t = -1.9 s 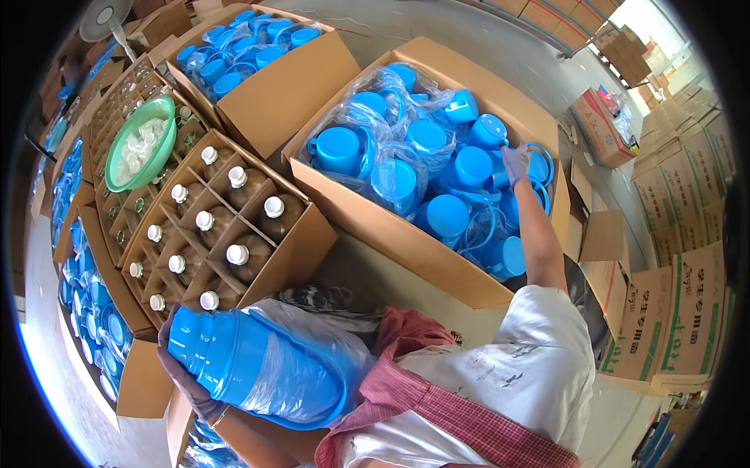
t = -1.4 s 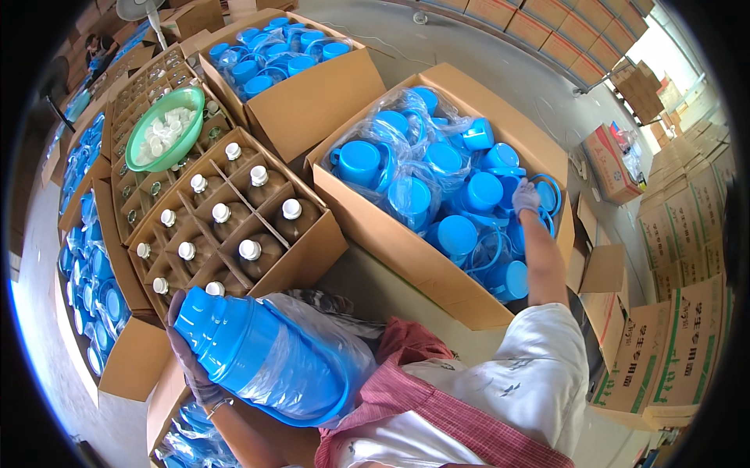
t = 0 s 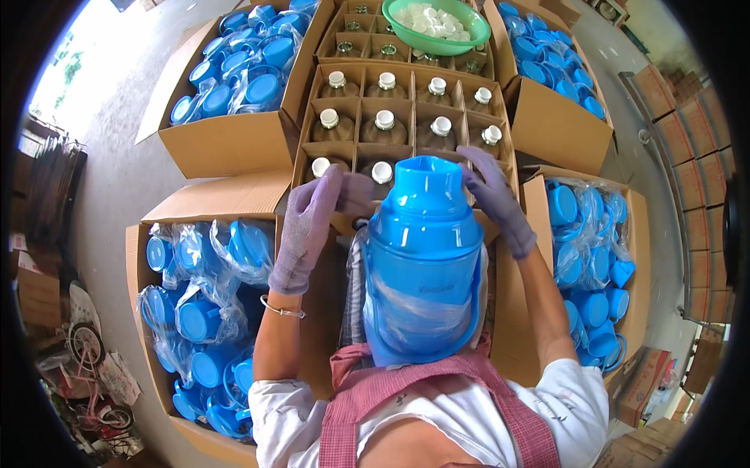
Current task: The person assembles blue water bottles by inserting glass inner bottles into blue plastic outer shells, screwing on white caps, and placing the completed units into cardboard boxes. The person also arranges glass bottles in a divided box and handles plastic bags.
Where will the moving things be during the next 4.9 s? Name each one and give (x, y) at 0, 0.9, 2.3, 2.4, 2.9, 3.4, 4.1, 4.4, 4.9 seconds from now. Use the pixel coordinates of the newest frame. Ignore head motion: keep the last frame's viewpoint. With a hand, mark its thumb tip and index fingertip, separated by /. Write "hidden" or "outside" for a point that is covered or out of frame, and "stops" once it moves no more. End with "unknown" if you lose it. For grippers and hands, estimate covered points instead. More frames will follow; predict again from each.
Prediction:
blue thermos shell in clear plastic bag: (423, 292) (413, 291) (400, 280) stops
blue thermos shoulder with spout: (427, 205) (412, 201) (304, 150) (310, 144) (395, 54) (418, 76) (402, 25) outside (403, 154)
silver glass liner with white stopper: (380, 181) hidden (419, 94) (423, 91) (416, 97) (416, 84) (409, 79) (405, 84) (408, 210)
left hand: (353, 171)/(374, 170) (352, 180)/(366, 163) (282, 167)/(277, 169) (290, 158)/(283, 162) (365, 50)/(311, 19) (443, 85)/(390, 19) (326, 15)/(359, 16) outside (348, 157)/(369, 160)
right hand: (451, 173)/(453, 143) (440, 172)/(427, 134) (422, 80)/(427, 35) (424, 75)/(430, 27) (459, 67)/(455, 42) (479, 73)/(463, 55) (444, 41)/(442, 12) outside (447, 176)/(442, 137)

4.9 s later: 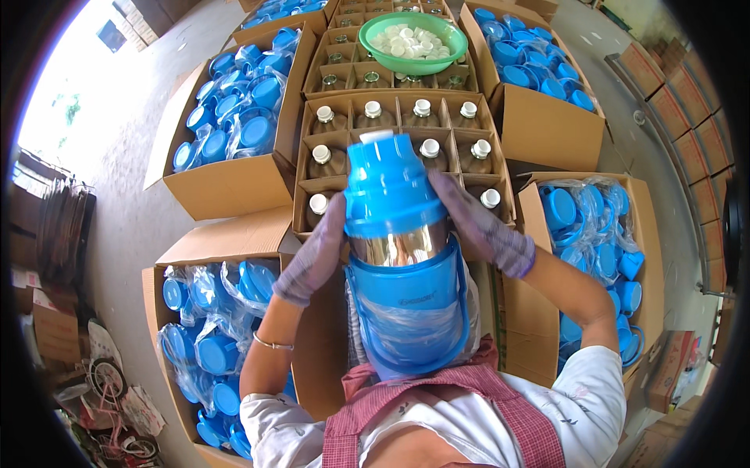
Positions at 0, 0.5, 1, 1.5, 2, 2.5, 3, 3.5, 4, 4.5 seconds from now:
blue thermos shell in clear plastic bag: (409, 312) (415, 311) (414, 319) (416, 323) (413, 317) (422, 325) (430, 321) (430, 325) (402, 317) (416, 335)
blue thermos shoulder with spout: (390, 187) (408, 217) (408, 233) (410, 240) (404, 234) (419, 243) (420, 243) (466, 264) (450, 265) (472, 308)
silver glass liner with white stopper: (398, 240) (408, 251) (411, 261) (411, 268) (406, 266) (420, 275) (422, 274) (452, 287) (443, 291) (460, 336)
left hand: (338, 197)/(362, 194) (371, 238)/(377, 208) (390, 258)/(365, 220) (388, 236)/(378, 208) (373, 218)/(377, 203) (394, 249)/(387, 221) (389, 231)/(397, 223) (390, 284)/(404, 276) (378, 367)/(396, 358) (365, 368)/(392, 345)
right hand: (433, 204)/(428, 165) (424, 201)/(425, 177) (420, 206)/(396, 191) (406, 219)/(408, 176) (415, 203)/(410, 164) (446, 199)/(395, 189) (416, 213)/(389, 203) (456, 230)/(450, 186) (433, 413)/(398, 418) (498, 343)/(482, 231)

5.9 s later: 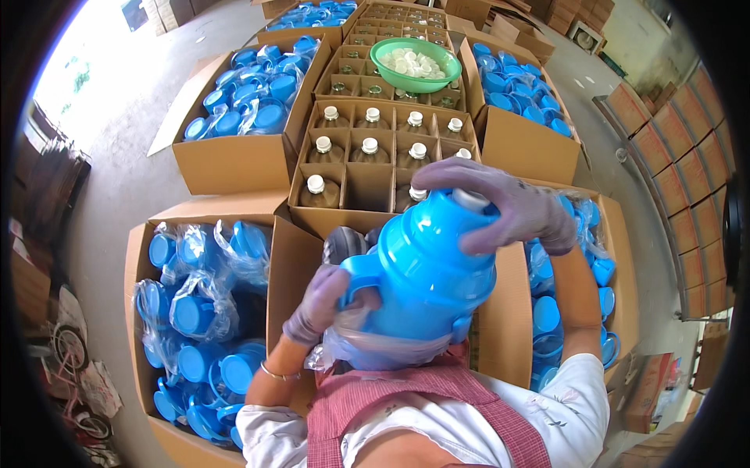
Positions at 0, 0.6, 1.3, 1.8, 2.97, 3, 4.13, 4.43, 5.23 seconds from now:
blue thermos shell in clear plastic bag: (398, 314) (401, 320) (402, 265) (388, 267) (212, 366) (215, 362) (227, 349) (231, 331) (240, 324)
blue thermos shoulder with spout: (443, 243) (411, 237) (305, 308) (302, 318) (268, 455) (272, 461) (214, 335) (233, 320) (243, 323)
silver glass liner with white stopper: (428, 269) (410, 265) hidden hidden hidden hidden (207, 334) (231, 317) (240, 323)
blue thermos shell in clear plastic bag: (205, 311) (205, 311) (205, 311) (205, 311) (205, 311) (205, 311) (205, 311) (205, 311) (159, 292)
blue plastic cup lid: (191, 315) (191, 315) (191, 315) (191, 315) (191, 315) (191, 315) (191, 315) (191, 315) (127, 247)
left hand: (381, 307)/(394, 294) (436, 330)/(469, 330) (323, 253)/(324, 235) (327, 255)/(328, 249) (206, 428)/(206, 415) (209, 435)/(208, 422) (219, 370)/(227, 364) (216, 334)/(227, 330) (106, 264)/(97, 239)
right hand: (451, 226)/(428, 176) (402, 238)/(377, 189) (473, 261)/(471, 250) (466, 264)/(458, 252) (241, 268)/(229, 259) (233, 277)/(224, 273) (237, 348)/(198, 298) (251, 317)/(231, 286) (225, 301)/(191, 235)

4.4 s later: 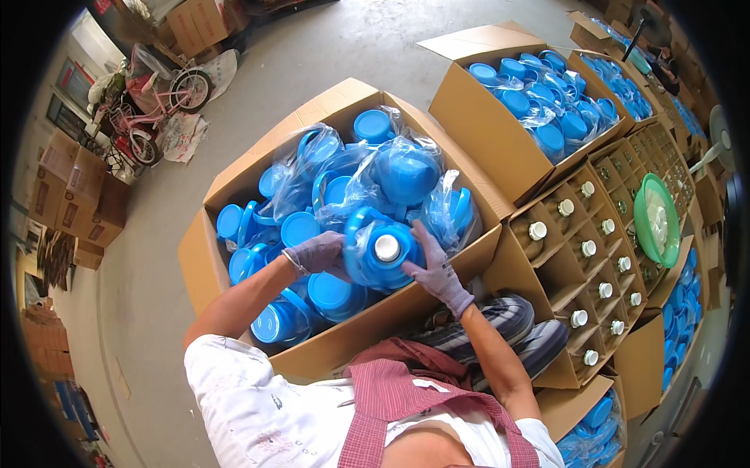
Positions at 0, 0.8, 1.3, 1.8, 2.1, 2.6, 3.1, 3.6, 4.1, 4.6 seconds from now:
blue thermos shell in clear plastic bag: (373, 257) (390, 258) stops
blue thermos shell in clear plastic bag: (342, 197) (388, 186) (549, 359) (500, 350) (515, 378) (500, 368) (496, 366) (508, 369) (498, 363) (513, 342)
blue thermos shoulder with spout: hidden hidden hidden (558, 310) (572, 331) (572, 319) (571, 311) (578, 319) (567, 307) (572, 281)
blue plastic cup lid: (341, 193) (428, 131) (554, 237) (601, 294) (619, 309) (508, 208) (413, 249) (414, 260) stops
left hand: (354, 241)/(360, 244) (372, 106)/(388, 72) unknown
right hand: (398, 265)/(409, 224) (430, 261)/(480, 190) (645, 311)/(649, 277) (510, 382)/(525, 355) (565, 393)/(565, 374) (613, 326)/(614, 296) (600, 331)/(603, 307) (615, 306)/(617, 287) (614, 325)/(618, 298) (589, 259)/(595, 238)

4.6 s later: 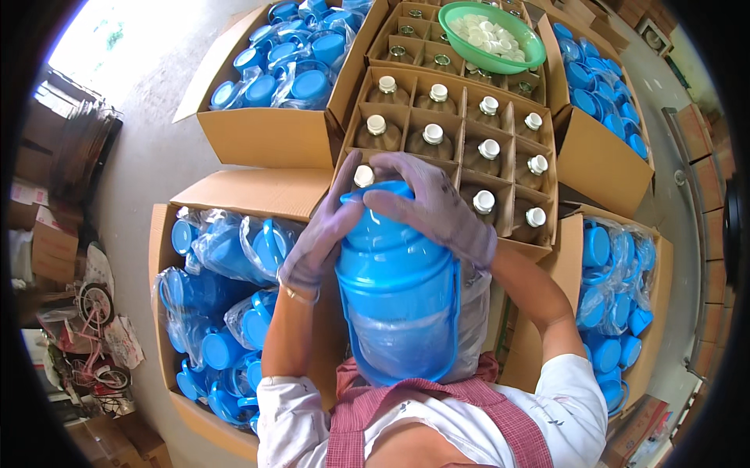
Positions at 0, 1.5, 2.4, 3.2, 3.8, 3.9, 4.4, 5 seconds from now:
blue thermos shell in clear plastic bag: (401, 322) (407, 303) (407, 303) (407, 303) (407, 303) (407, 303) (415, 315) (430, 336)
blue thermos shoulder with spout: (389, 232) (290, 163) (400, 113) outside (404, 160) (410, 195) (421, 220) (460, 286)
silver glass liner with white stopper: (363, 179) (400, 108) (392, 111) (384, 93) (412, 229) (413, 243) (421, 254) (452, 300)
left hand: (361, 207)/(365, 158) (242, 173)/(263, 149) (408, 124)/(352, 40) (279, 4)/outside (327, 153)/(388, 159) (342, 182)/(389, 188) (380, 216)/(400, 203) (386, 252)/(413, 238)
right hand: (375, 202)/(382, 156) (379, 83)/(389, 33) (470, 86)/(442, 68) outside (457, 198)/(460, 149) (463, 220)/(454, 184) (424, 194)/(432, 174) (493, 284)/(469, 194)

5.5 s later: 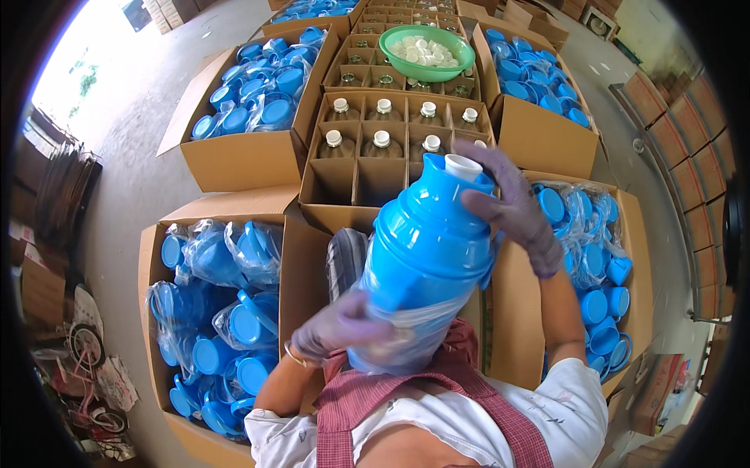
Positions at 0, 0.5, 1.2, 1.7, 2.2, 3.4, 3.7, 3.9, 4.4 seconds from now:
blue thermos shell in clear plastic bag: (410, 307) (408, 302) (413, 304) (410, 313) (400, 316) (403, 249) (415, 248) (416, 256) (228, 271)
blue thermos shoulder with spout: (443, 213) (438, 214) (444, 229) (436, 231) (384, 229) (308, 308) (309, 309) (317, 316) (312, 360)
silver glass liner with white stopper: (434, 240) (427, 243) (432, 257) (425, 259) (388, 257) hidden hidden hidden hidden
left hand: (394, 327)/(415, 298) (428, 332)/(442, 309) (455, 352)/(453, 318) (366, 315)/(381, 276) (436, 313)/(451, 306) (326, 246)/(326, 232) (334, 248)/(336, 230) (322, 258)/(328, 248) (259, 344)/(252, 334)
right hand: (454, 193)/(451, 143) (428, 194)/(427, 155) (432, 198)/(430, 160) (435, 224)/(412, 165) (365, 220)/(345, 173) (476, 244)/(466, 225) (481, 238)/(471, 210) (478, 219)/(465, 187) (304, 303)/(265, 251)

